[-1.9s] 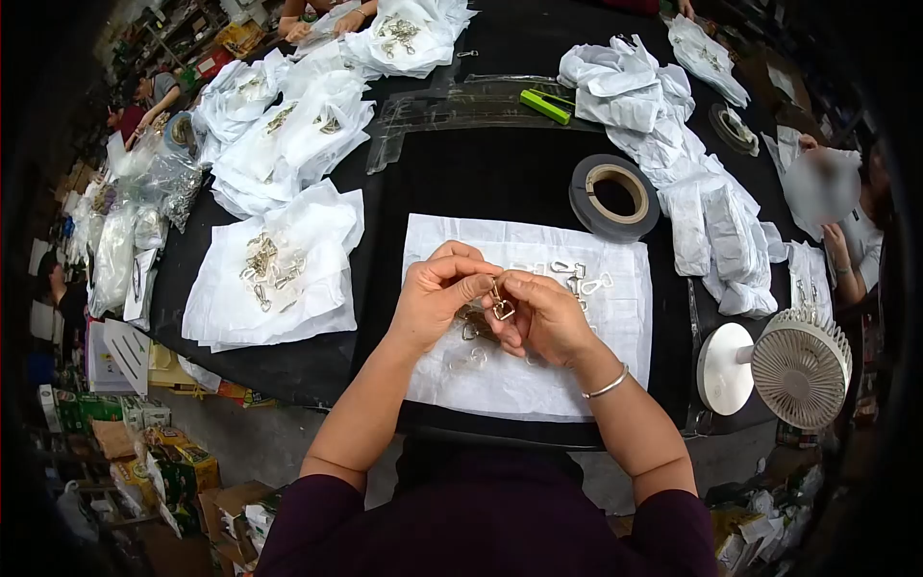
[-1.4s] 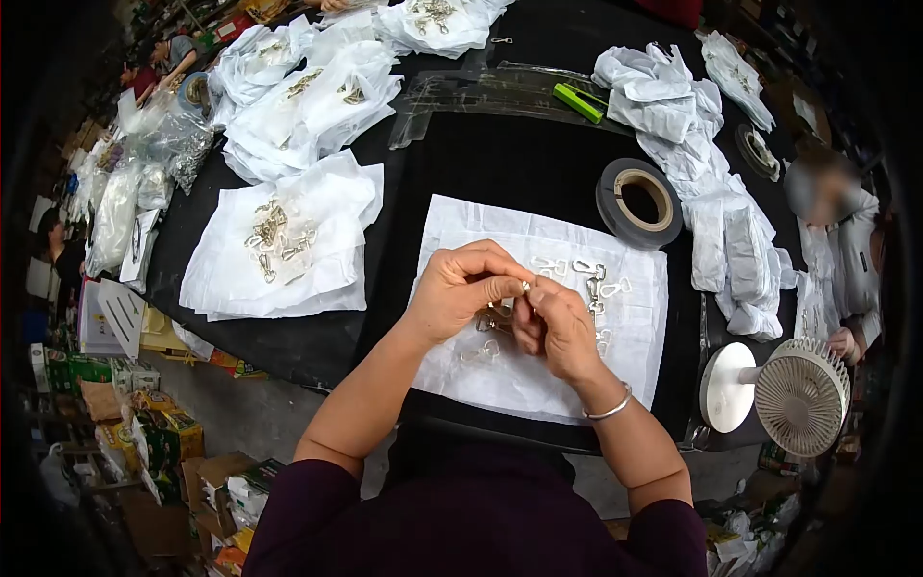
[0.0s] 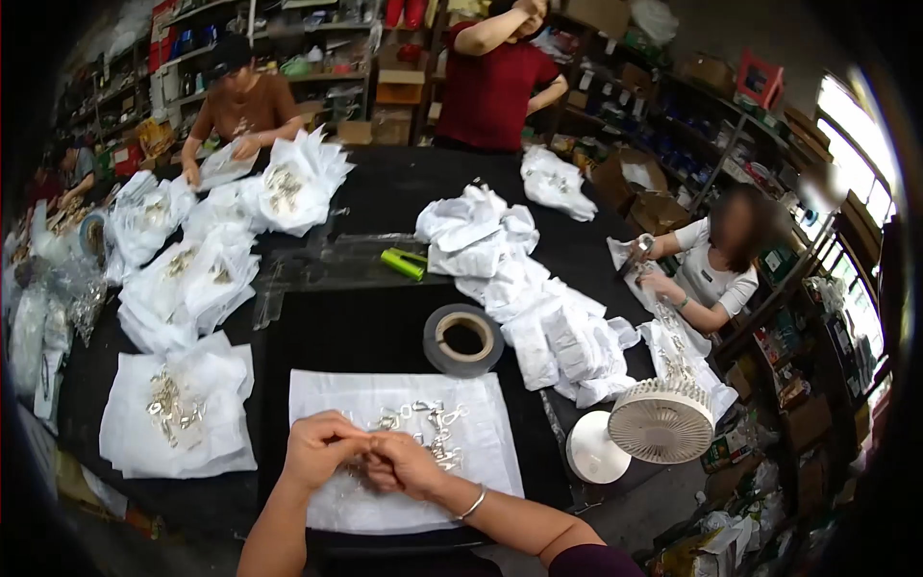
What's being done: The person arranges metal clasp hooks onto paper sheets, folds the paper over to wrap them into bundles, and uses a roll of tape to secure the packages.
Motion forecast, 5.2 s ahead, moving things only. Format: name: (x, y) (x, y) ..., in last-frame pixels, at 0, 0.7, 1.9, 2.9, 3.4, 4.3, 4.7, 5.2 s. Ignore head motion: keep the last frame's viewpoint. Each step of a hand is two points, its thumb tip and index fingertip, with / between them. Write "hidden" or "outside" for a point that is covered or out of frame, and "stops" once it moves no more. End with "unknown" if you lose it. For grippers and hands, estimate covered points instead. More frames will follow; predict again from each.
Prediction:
white paper sheet: (404, 450) (404, 450) (404, 450) (410, 445) (238, 399) (185, 411) stops
white paper sheet: (531, 351) (531, 351) (531, 351) hidden hidden (531, 345) (466, 423) (428, 448)
bunch of metal clasp hooks: (368, 450) (393, 438) (385, 434) (390, 448) (235, 410) (184, 399) stops
left hand: (364, 445)/(364, 440) (372, 465)/(376, 459) (325, 421)/(321, 401) (315, 452)/(324, 420) (153, 418)/(152, 388) unknown
right hand: (366, 439)/(375, 459) (389, 408)/(388, 417) (425, 376)/(436, 360) (481, 448)/(478, 421) (331, 383)/(331, 377) (522, 368)/(547, 352) (468, 431)/(474, 419) (456, 455)/(471, 437)

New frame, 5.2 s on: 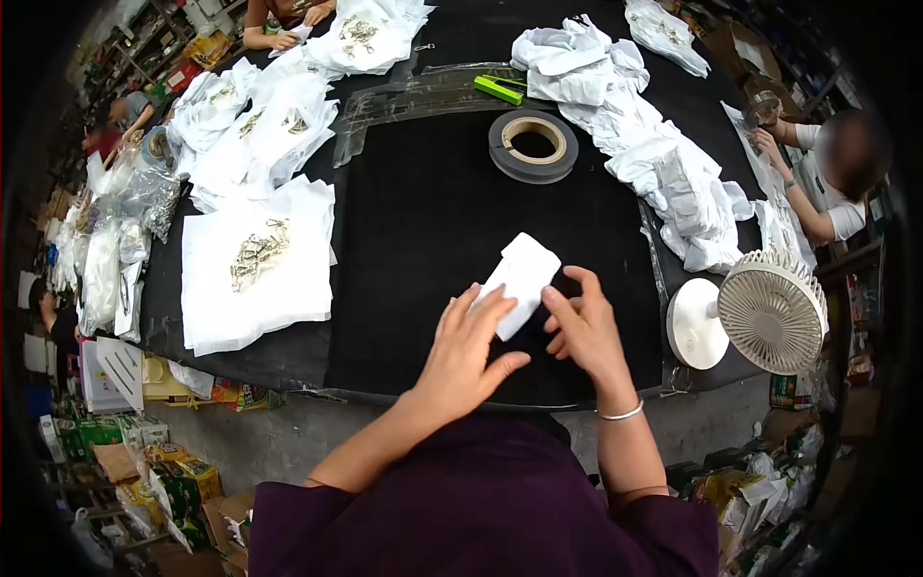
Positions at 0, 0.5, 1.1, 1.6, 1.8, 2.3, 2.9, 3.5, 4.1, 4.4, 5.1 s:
grey tape roll: (532, 146) (532, 146) (532, 146) (532, 146) (532, 146) (532, 146) (532, 146) (532, 146) (532, 146) (532, 146) (563, 114)
white paper sheet: (519, 283) (548, 275) (549, 274) (511, 283) (488, 282) (495, 279) (485, 278) (471, 283) stops
thin translucent tissue sheet: hidden hidden hidden hidden hidden hidden (458, 277) (446, 288) (473, 265) (458, 175) (448, 145)
left hand: (519, 351)/(511, 300) (504, 308)/(523, 289) (520, 282)/(528, 279) (453, 308)/(458, 299) (371, 308)/(380, 288) (410, 327)/(408, 301) (425, 331)/(420, 281) (371, 335)/(366, 336) (389, 255)/(390, 253) (371, 166)/(370, 166) (392, 380)/(384, 335)
right hand: (550, 296)/(568, 278) (572, 274)/(595, 236) (513, 337)/(534, 335) (533, 255)/(528, 248) (538, 251)/(532, 243) (547, 262)/(542, 254) (521, 349)/(518, 304) (541, 329)/(543, 319) (558, 284)/(559, 282) (507, 167)/(507, 167) (562, 129)/(570, 139)

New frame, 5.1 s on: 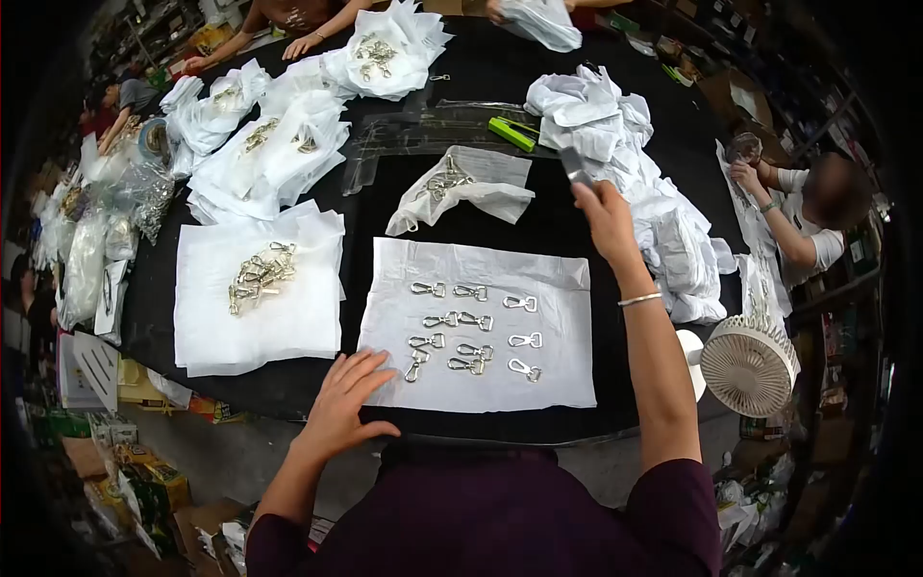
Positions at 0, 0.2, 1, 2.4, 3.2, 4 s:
grey tape roll: (578, 173) (625, 269) (597, 317) (539, 275) (583, 326) (562, 304)
metal clasp hook: (525, 340) (525, 340) (525, 340) (525, 340) (538, 320) (530, 326)
left hand: (400, 418)/(394, 375) (389, 413)/(384, 393) (512, 298)/(505, 291) (515, 303)/(508, 299) (527, 328)/(518, 327) (523, 330)/(521, 324)
right hand: (577, 189)/(582, 197) (656, 276)/(630, 269) (615, 317)/(594, 325) (578, 273)/(560, 295) (612, 333)/(582, 344) (596, 316)/(563, 325)

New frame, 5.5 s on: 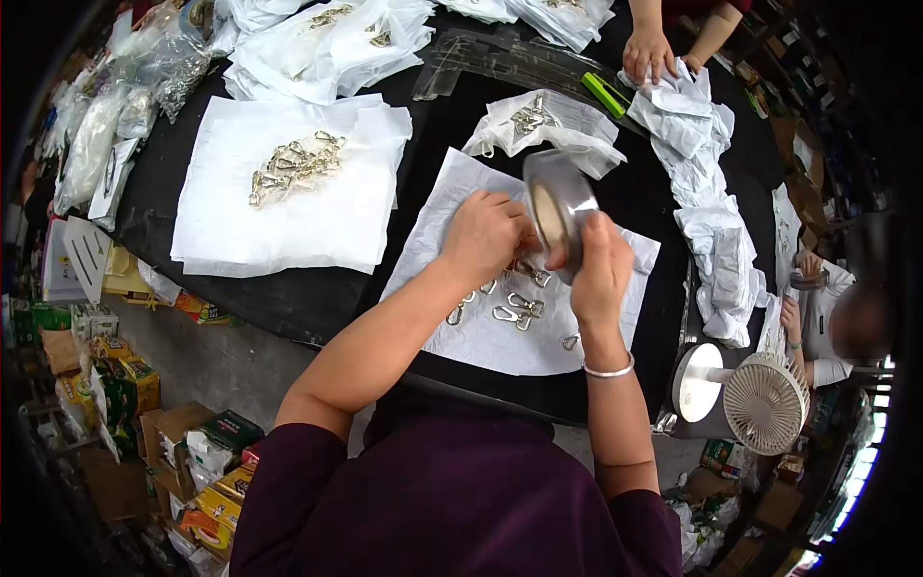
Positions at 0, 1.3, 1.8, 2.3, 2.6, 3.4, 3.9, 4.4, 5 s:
grey tape roll: (560, 215) (617, 301) (607, 313) (618, 310) (582, 305) (630, 344) (568, 335) (590, 288) (525, 189)
metal clasp hook: (525, 304) (526, 306) (538, 298) (544, 297) (542, 295) stops
metal clasp hook: (511, 317) (511, 317) (511, 317) (511, 317) (511, 317) (512, 333) (532, 331) (539, 327) (539, 327)
left hand: (534, 239)/(523, 237) (513, 311)/(515, 292) (522, 305)/(517, 295) (526, 299)/(521, 295) (531, 298)/(527, 295) (511, 341)/(503, 332) (537, 331)/(529, 324) (481, 214)/(475, 211) (472, 204)/(474, 191)
right hand: (636, 226)/(591, 238) (660, 329)/(617, 316) (637, 342)/(601, 351) (658, 345)/(613, 329) (618, 331)/(580, 326) (662, 387)/(621, 363) (614, 373)/(578, 356) (634, 316)/(590, 308) (564, 185)/(531, 204)

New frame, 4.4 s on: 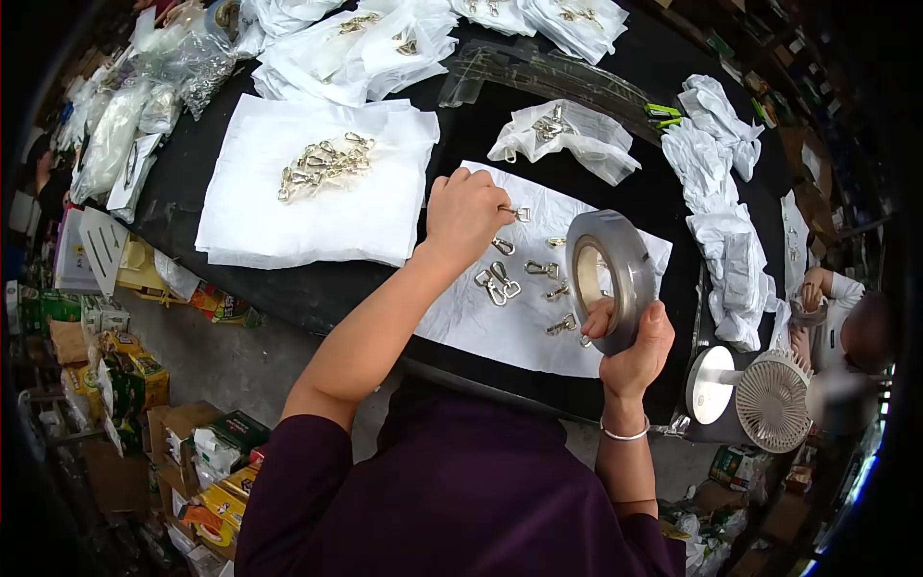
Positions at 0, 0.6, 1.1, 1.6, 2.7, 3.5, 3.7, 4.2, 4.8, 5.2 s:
grey tape roll: (610, 281) (566, 201) (572, 186) (601, 235) (605, 274) (624, 296) (613, 319) (530, 299) (697, 239) (698, 244)
metal clasp hook: (591, 338) (591, 338) (591, 338) (591, 338) (591, 338) (591, 338) (591, 338) (591, 338) (591, 338) (563, 327)
metal clasp hook: (490, 287) (490, 287) (490, 287) (490, 287) (490, 287) (515, 321) (536, 307) (511, 312) hidden hidden
left hand: (505, 215)/(499, 213) (496, 206)/(498, 193) (505, 220)/(496, 214) (511, 248)/(513, 242) (481, 283)/(480, 272) (508, 314)/(506, 310) (543, 321)/(535, 313) (502, 311)/(489, 310) (544, 312)/(551, 296) (551, 306)/(561, 291)
right hand: (652, 306)/(611, 301) (586, 185)/(554, 203) (592, 182)/(554, 202) (631, 240)/(591, 250) (645, 299)/(600, 289) (654, 322)/(614, 312) (651, 352)/(613, 340) (578, 328)/(547, 330) (667, 255)/(685, 233) (573, 302)/(571, 293)

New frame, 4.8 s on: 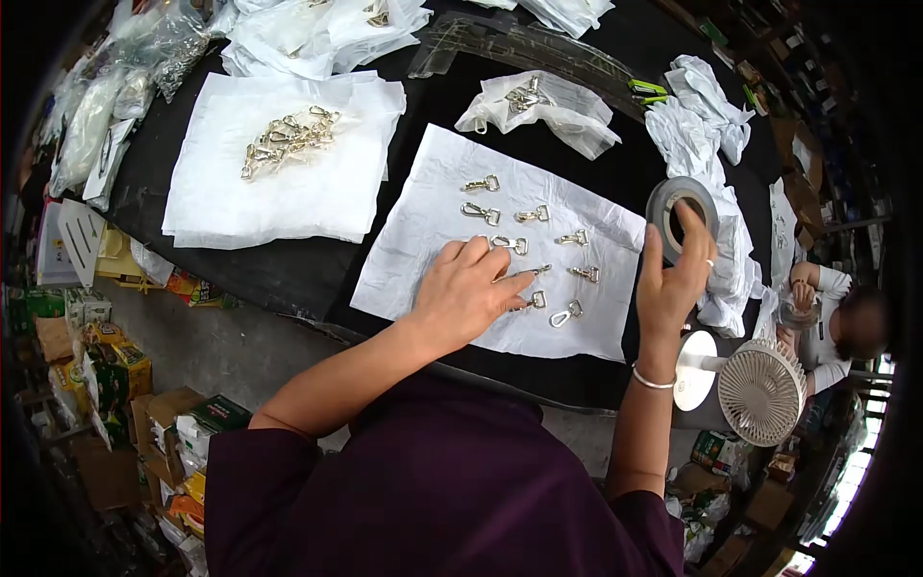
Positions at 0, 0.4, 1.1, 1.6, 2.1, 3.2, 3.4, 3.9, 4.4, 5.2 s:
grey tape roll: (681, 219) (682, 224) (682, 224) (682, 224) (682, 224) (682, 224) (682, 224) (682, 224) (682, 219) (628, 296)
white paper sheet: (502, 245) (502, 245) (502, 245) (522, 251) (525, 209) (286, 151) stops
thin translucent tissue sheet: (539, 110) (539, 110) (539, 110) (539, 110) (539, 110) (549, 107) (532, 113) (558, 290) (553, 284) (540, 270)
metal clasp hook: (565, 313) (534, 306) (541, 308) hidden hidden hidden hidden hidden hidden hidden
metal clasp hook: hidden hidden hidden hidden hidden hidden hidden (532, 248) (532, 248) (540, 298)
left hand: (513, 290)/(521, 274) (521, 284)/(531, 268) (521, 310)/(536, 283) (426, 237)/(451, 219) (432, 181)/(453, 144) (465, 125)/(462, 100) (451, 134)/(450, 132) (429, 266)/(452, 262) (465, 213)/(469, 203) (507, 295)/(506, 287)
right hand: (647, 233)/(667, 211) (545, 280)/(543, 271) (551, 317)/(545, 307) (611, 299)/(624, 289) (608, 242)/(607, 216) (598, 159)/(628, 125) (597, 157)/(592, 149) (642, 362)/(649, 347) (648, 216)/(667, 219) (662, 320)/(618, 318)

